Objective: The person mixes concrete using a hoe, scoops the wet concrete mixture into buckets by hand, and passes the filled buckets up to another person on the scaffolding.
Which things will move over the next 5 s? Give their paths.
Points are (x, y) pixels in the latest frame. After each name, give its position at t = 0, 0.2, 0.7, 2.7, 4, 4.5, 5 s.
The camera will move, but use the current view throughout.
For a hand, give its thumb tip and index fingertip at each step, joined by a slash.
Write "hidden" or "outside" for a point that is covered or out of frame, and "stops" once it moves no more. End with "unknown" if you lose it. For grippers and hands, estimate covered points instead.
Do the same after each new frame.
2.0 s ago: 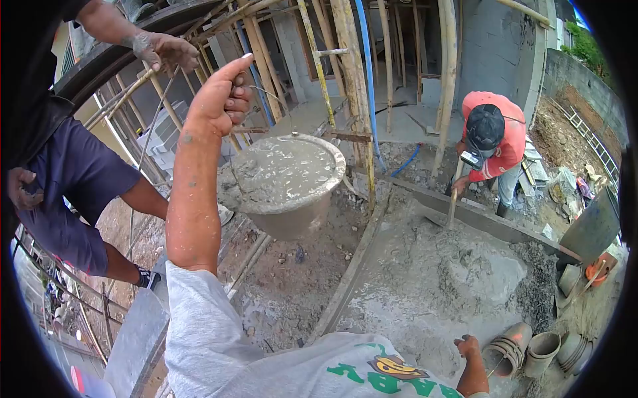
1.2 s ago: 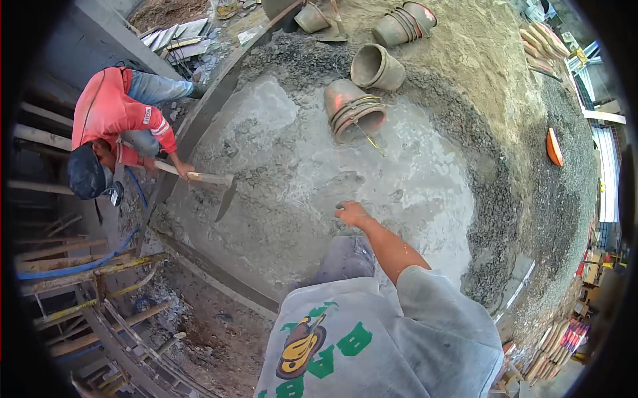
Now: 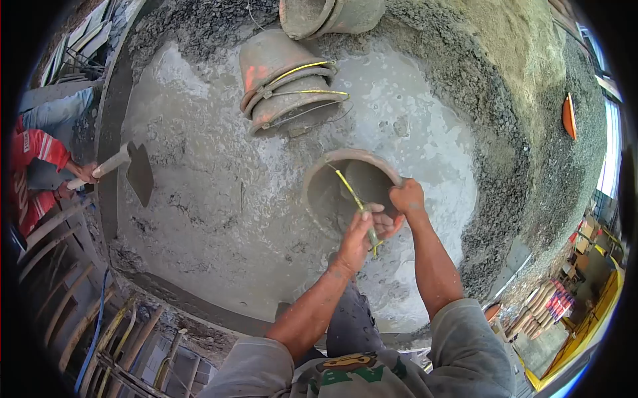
cement-coated bucket with yellow handle: (352, 194) (419, 190) (329, 184) hidden hidden hidden hidden
cement-coated bucket with wire handle: (296, 107) (296, 107) (296, 107) (296, 107) (290, 204) (384, 178) (350, 170)
left hand: (365, 211)/(380, 210) (410, 202)/(408, 220) (297, 236)/(296, 244) unknown
right hand: (395, 190)/(398, 190) (449, 187)/(461, 188) (337, 213)/(340, 190) (355, 307)/(363, 290) (293, 216)/(317, 203) (415, 203)/(422, 192) (352, 208)/(365, 194)

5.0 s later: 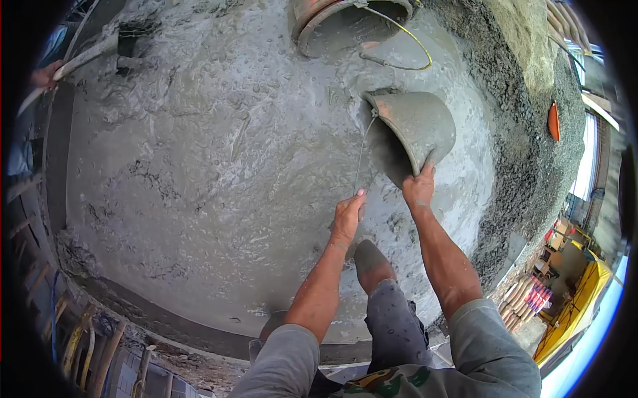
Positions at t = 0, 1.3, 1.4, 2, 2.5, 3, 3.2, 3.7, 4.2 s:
cement-coated bucket with yellow handle: (351, 25) (351, 25) (351, 25) (351, 25) (351, 25) (350, 26) (339, 33) (416, 154) (409, 144)
orange-patched bucket with yellow handle: (324, 8) (324, 8) (324, 8) (324, 8) (324, 8) outside (343, 3) (344, 28) (344, 28)
right hand: (411, 177)/(428, 160) (435, 301)/(432, 289) (462, 330)/(459, 329) (504, 349)/(502, 328) (483, 158)/(475, 145) (405, 27)/(409, 14) (401, 39)/(405, 18) (456, 169)/(450, 166) (422, 184)/(432, 167)

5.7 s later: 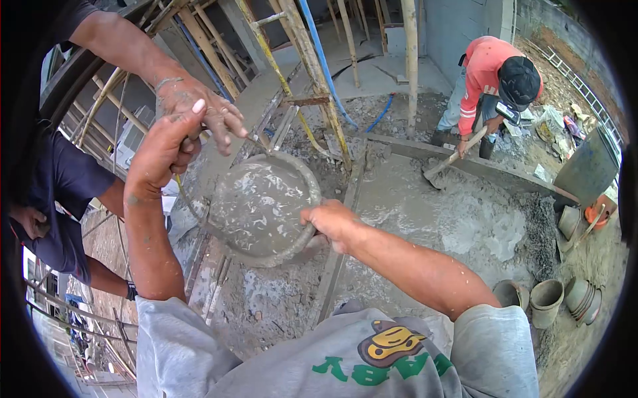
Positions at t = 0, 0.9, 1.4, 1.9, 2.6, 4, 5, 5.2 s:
orange-patched bucket with yellow handle: (510, 297) (510, 297) (510, 297) (508, 295) (435, 297) (309, 226) hidden hidden
left hand: (198, 103)/(187, 136) (228, 141)/(209, 139) (508, 318)/(501, 314) (491, 290)/(487, 299) (418, 296)/(413, 304) (226, 145)/(234, 134) (411, 263)/(409, 265) (477, 324)/(468, 326)
right hand: (303, 221)/(303, 219) (465, 317)/(465, 320) (510, 334)/(514, 336) (505, 309)/(519, 304) (423, 322)/(429, 316) (256, 189)/(269, 194) (469, 306)/(468, 308) (496, 358)/(492, 360)

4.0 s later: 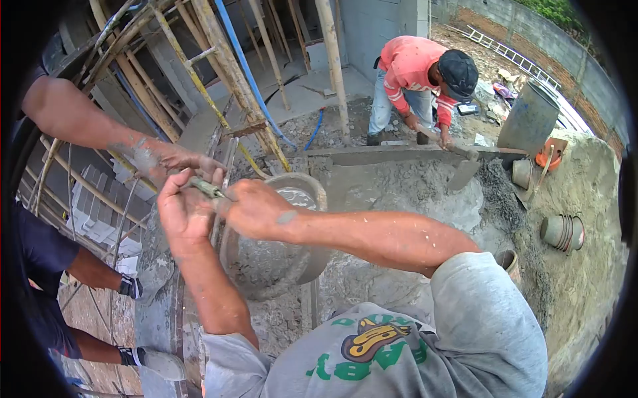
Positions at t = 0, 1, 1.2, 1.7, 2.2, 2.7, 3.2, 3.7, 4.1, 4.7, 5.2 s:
cement-coated bucket with wire handle: (506, 265) (506, 265) (506, 265) (506, 265) (506, 265) (506, 265) (506, 265) (506, 265) (506, 265) (509, 283) (462, 296)
orange-patched bucket with wire handle: (512, 276) (512, 276) (512, 276) (512, 276) (512, 276) (512, 276) (512, 276) (512, 276) (512, 276) (504, 286) (455, 299)
left hand: (188, 173)/(193, 162) (380, 251)/(378, 254) (464, 287)/(457, 292) (503, 288)/(496, 291) (497, 283)/(491, 284) (411, 269)/(405, 273) (478, 292)/(469, 296) (495, 295)/(487, 297) (492, 280)/(483, 280) (509, 282)/(506, 291) (469, 295)/(465, 305)
right hand: (223, 205)/(235, 210) (450, 275)/(450, 278) (498, 311)/(495, 315) (489, 312)/(485, 315) (481, 339)/(480, 341) (459, 351)/(456, 352) (470, 347)/(466, 349) (476, 360)/(472, 361) (462, 363)/(458, 364) (476, 350)/(472, 352) (477, 312)/(479, 315)

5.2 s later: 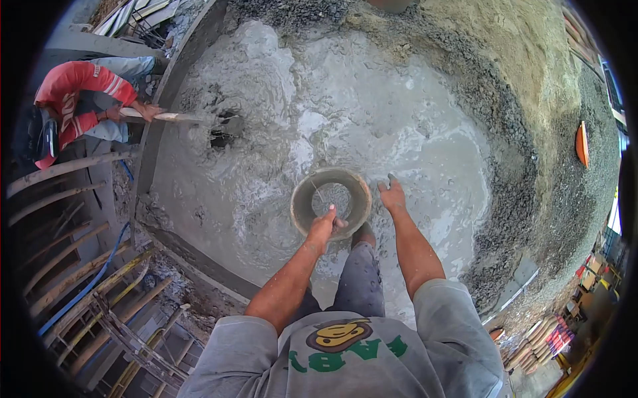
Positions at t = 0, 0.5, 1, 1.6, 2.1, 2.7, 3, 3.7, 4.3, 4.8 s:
cement-coated bucket with wire handle: (331, 203) (298, 223) (296, 221) (295, 206) (298, 212) (257, 150) (233, 192) (278, 246) (189, 354) outside
orange-patched bucket with wire handle: (331, 205) (303, 221) (307, 215) (428, 201) (424, 185) stops
left hand: (333, 207)/(339, 225) (275, 237)/(282, 259) (204, 220)/(218, 251) (269, 212)/(289, 218) (268, 245)/(290, 261) (240, 199)/(248, 208) (243, 244)/(249, 251) (247, 273)/(257, 274) outside/(164, 396) unknown
right hand: (380, 185)/(391, 178) (333, 201)/(340, 199) (343, 199)/(343, 195) (442, 206)/(450, 203) (331, 207)/(337, 199) (268, 164)/(262, 149) (236, 199)/(223, 186) (302, 235)/(305, 233) (198, 344)/(203, 340) outside

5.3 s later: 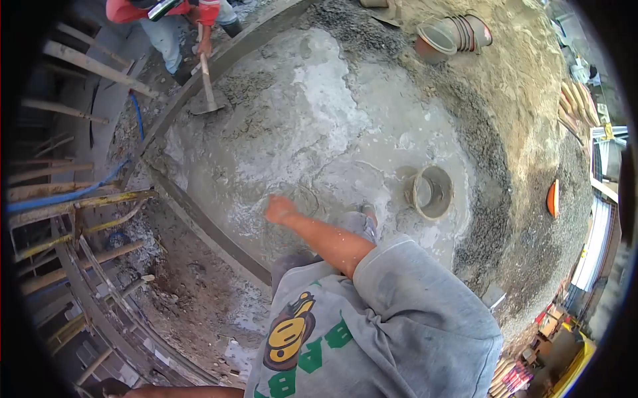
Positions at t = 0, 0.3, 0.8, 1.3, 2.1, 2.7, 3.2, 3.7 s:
orange-patched bucket with wire handle: (430, 192) (431, 190) (432, 189) (378, 117) (286, 198) (288, 213) (262, 228) (136, 335)

